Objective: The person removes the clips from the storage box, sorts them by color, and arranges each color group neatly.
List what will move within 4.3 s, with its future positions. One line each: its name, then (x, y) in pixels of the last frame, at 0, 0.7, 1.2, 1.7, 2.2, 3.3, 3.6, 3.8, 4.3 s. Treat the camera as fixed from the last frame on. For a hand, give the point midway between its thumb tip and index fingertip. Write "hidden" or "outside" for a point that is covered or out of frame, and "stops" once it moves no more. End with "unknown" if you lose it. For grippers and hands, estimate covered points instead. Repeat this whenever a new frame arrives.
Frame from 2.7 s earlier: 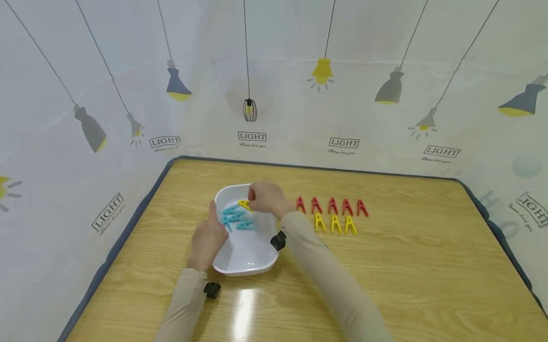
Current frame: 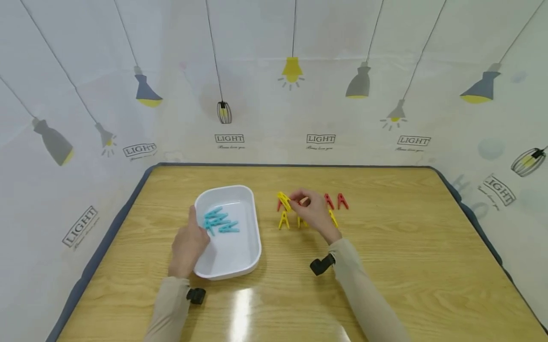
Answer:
yellow clip: (284, 200) (317, 204) (333, 211) (347, 213) (347, 217) stops
right hand: (289, 200) (320, 205) (337, 211) (348, 214) (348, 217) (308, 186) (278, 182) (254, 188) (233, 202)

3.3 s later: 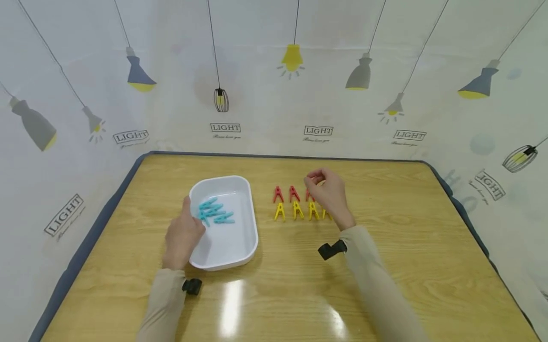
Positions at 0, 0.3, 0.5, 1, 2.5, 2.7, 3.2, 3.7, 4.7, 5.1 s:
light blue clip: (223, 219) (223, 219) (223, 219) (223, 219) (222, 213) (220, 211) (211, 208) (206, 206) (212, 187) (224, 189)
right hand: (306, 179) (276, 175) (251, 180) (230, 194) (225, 215) (223, 214) (219, 208) (217, 203) (223, 185) (233, 187)

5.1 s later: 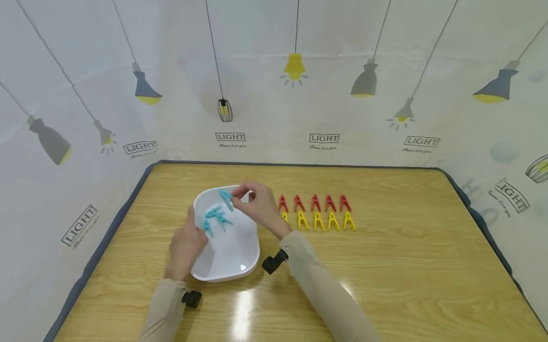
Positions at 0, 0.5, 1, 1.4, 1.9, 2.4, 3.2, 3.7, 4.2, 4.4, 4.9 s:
light blue clip: (226, 199) (247, 204) (274, 219) (283, 230) (285, 238) stops
right hand: (235, 196) (255, 202) (280, 218) (288, 229) (288, 236) (287, 235) (267, 208) (248, 204) (236, 202) (233, 203) (226, 204)

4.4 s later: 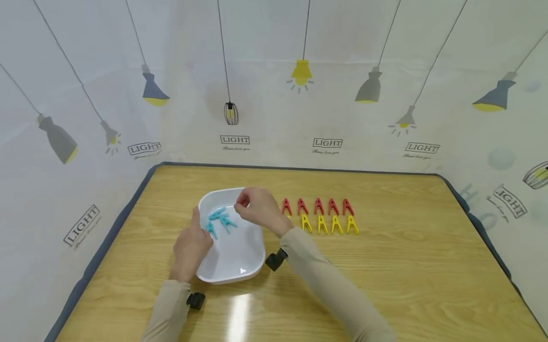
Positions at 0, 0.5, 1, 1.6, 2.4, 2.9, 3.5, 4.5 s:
light blue clip: (228, 223) (228, 223) (228, 223) (226, 220) (223, 203) (232, 198) (248, 202) (292, 224)
right hand: (239, 205) (232, 205) (229, 213) (236, 219) (233, 202) (241, 199) (258, 203) (298, 226)

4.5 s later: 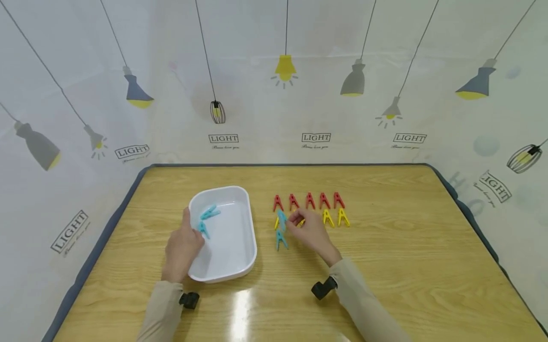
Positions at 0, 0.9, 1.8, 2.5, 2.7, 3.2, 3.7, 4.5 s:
light blue clip: (283, 220) (302, 239) stops
right hand: (288, 221) (306, 239) (278, 210) (233, 196) (228, 196) (221, 197) (211, 200) (219, 210)

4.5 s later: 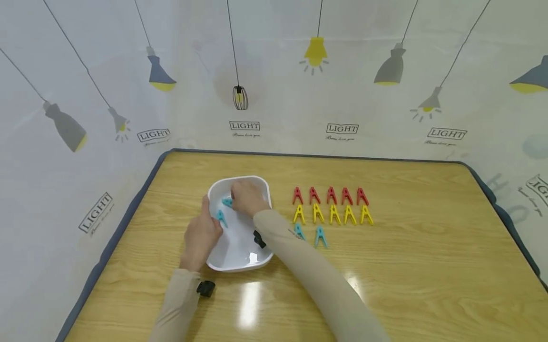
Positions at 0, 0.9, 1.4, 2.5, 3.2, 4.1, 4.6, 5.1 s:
light blue clip: (228, 202) (230, 195) (228, 191) (243, 187) (260, 193) (295, 207) (321, 218) (333, 227)
right hand: (238, 200) (240, 194) (237, 190) (252, 188) (268, 195) (300, 209) (325, 218) (337, 228)

